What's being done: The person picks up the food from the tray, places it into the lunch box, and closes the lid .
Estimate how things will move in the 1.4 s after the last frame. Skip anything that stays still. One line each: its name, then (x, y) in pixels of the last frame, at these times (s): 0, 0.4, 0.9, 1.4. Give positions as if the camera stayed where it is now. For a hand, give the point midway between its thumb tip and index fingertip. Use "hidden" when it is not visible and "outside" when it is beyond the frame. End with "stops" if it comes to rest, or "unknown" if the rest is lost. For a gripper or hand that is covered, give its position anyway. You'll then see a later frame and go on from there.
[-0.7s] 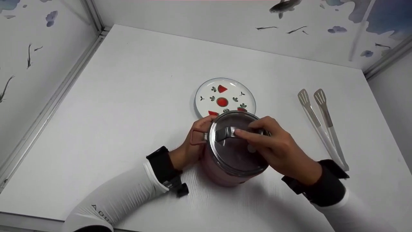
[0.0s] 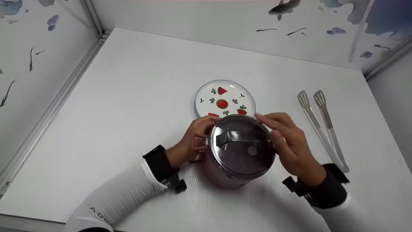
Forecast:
left hand: (221, 121) (219, 108) (236, 117) (237, 119)
right hand: (264, 125) (272, 119) (267, 125) (260, 123)

